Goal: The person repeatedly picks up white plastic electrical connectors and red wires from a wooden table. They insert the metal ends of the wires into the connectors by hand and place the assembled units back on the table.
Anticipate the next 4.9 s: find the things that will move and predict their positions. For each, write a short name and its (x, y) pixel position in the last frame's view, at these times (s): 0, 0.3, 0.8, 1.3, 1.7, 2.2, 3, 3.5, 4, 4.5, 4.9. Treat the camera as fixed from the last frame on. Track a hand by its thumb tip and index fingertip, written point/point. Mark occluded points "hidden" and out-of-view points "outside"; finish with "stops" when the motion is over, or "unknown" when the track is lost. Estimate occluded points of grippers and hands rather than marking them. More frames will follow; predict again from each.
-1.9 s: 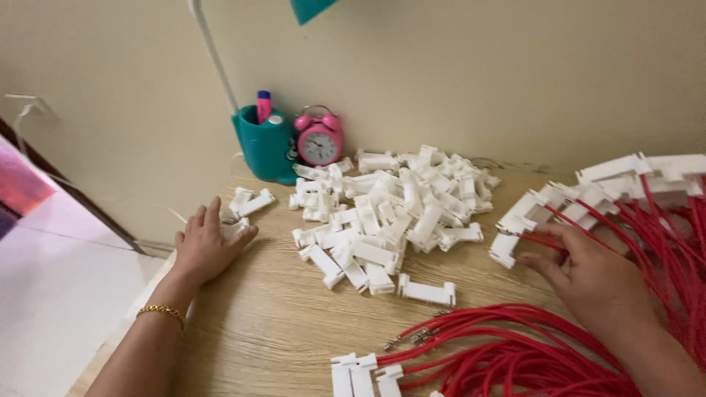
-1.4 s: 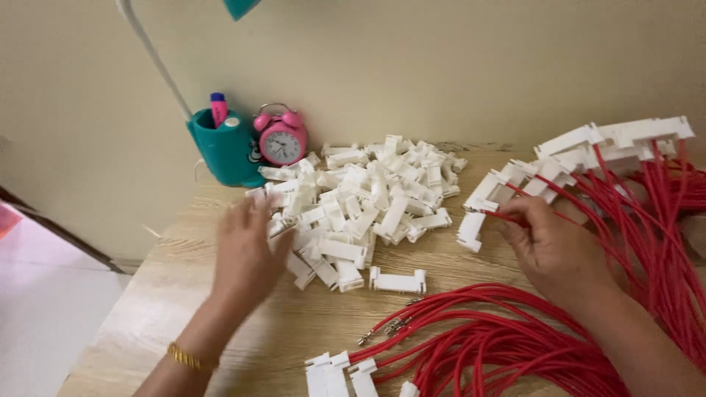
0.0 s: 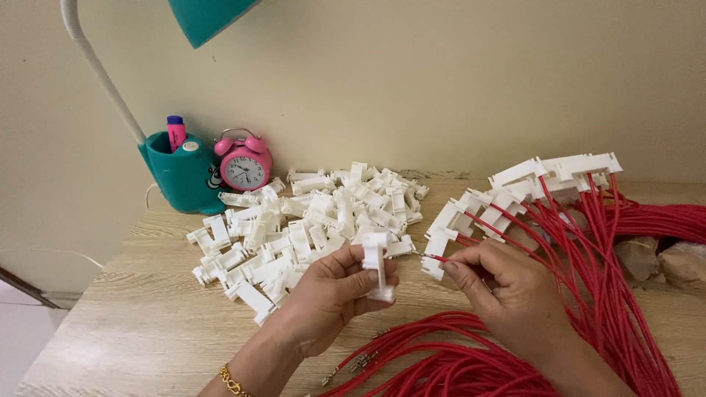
white plastic connector: (376, 267) (376, 267) (375, 276) (377, 280) (382, 288) (381, 284) (384, 282) (388, 278) (394, 279) (405, 285) (522, 160)
red wire with metal tip: (441, 259) (437, 265) (432, 271) (433, 269) (432, 271) (431, 271) (433, 271) (435, 273) (432, 275) (436, 270) (560, 184)
left hand: (380, 274)/(386, 260) (378, 273)/(385, 257) (368, 275)/(392, 257) (384, 295)/(384, 241) (387, 299)/(384, 248) (388, 296)/(386, 247) (385, 289)/(388, 246) (390, 288)/(391, 252) (397, 292)/(402, 255) (404, 302)/(411, 254) (387, 322)/(402, 289)
right hand: (451, 269)/(452, 271) (449, 274)/(450, 281) (446, 278)/(456, 293) (448, 277)/(456, 293) (442, 279)/(452, 293) (442, 278)/(452, 292) (442, 277)/(450, 289) (447, 278)/(456, 296) (439, 282)/(450, 300) (444, 275)/(446, 284) (573, 214)/(574, 186)

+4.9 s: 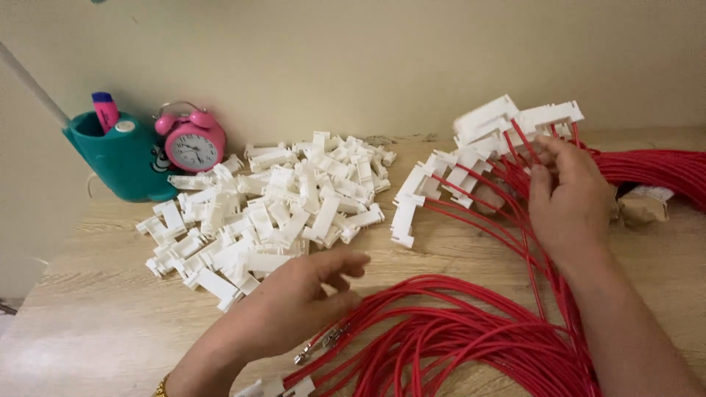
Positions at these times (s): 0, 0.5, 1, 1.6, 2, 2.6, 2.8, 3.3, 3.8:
white plastic connector: (485, 117) (443, 142) stops
red wire with metal tip: (523, 139) (481, 158) stops
red wire with metal tip: hidden (373, 298) (363, 280) (352, 254) (370, 230) (389, 226) (386, 228) (386, 229) (398, 217)
left hand: (355, 297)/(370, 262) (332, 308)/(352, 291) (325, 280)/(341, 258) (323, 265)/(344, 264) (255, 259)/(270, 235) (299, 320)/(290, 268) (320, 265)/(303, 231) (306, 240)/(317, 207) (306, 241)/(326, 211)
right hand: (537, 169)/(537, 140) (385, 303)/(382, 281) (395, 276)/(400, 279) (369, 264)/(364, 248) (381, 242)/(379, 237) (405, 236)/(402, 232) (401, 237)/(399, 235) (399, 238)/(399, 240) (413, 230)/(408, 225)

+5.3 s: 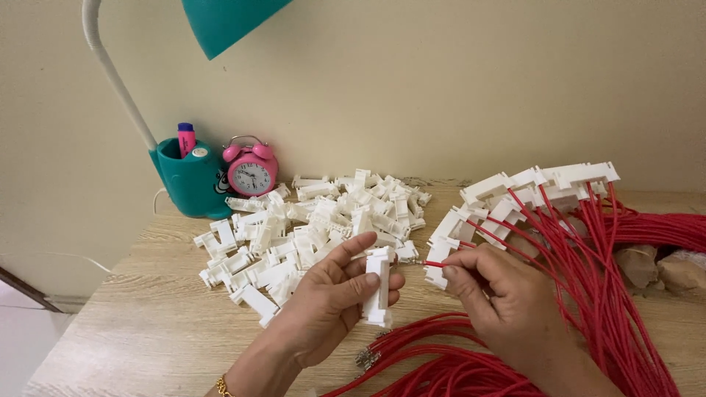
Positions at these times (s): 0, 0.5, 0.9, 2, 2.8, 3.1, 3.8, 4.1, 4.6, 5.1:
white plastic connector: (377, 287) (382, 289) (384, 288) (407, 293) (578, 180) (555, 184) stops
red wire with metal tip: (436, 265) (434, 268) (434, 272) (431, 278) (588, 197) (575, 209) stops
red wire with metal tip: hidden hidden hidden hidden hidden hidden (395, 298) (394, 294) (387, 318) (428, 268)
left hand: (376, 278)/(376, 238) (382, 283)/(384, 245) (385, 285)/(377, 250) (405, 298)/(400, 266) (376, 277)/(383, 243) (371, 280)/(379, 258) (346, 273)/(359, 249) (371, 306)/(379, 289) (359, 309)/(370, 306) (285, 289)/(290, 259)
right hand: (452, 271)/(446, 271) (448, 276)/(448, 283) (444, 280)/(451, 292) (432, 285)/(434, 296) (561, 225)/(576, 200) (440, 293)/(434, 287) (415, 300)/(411, 303) (416, 298)/(413, 304) (401, 325)/(391, 319) (438, 280)/(432, 271)

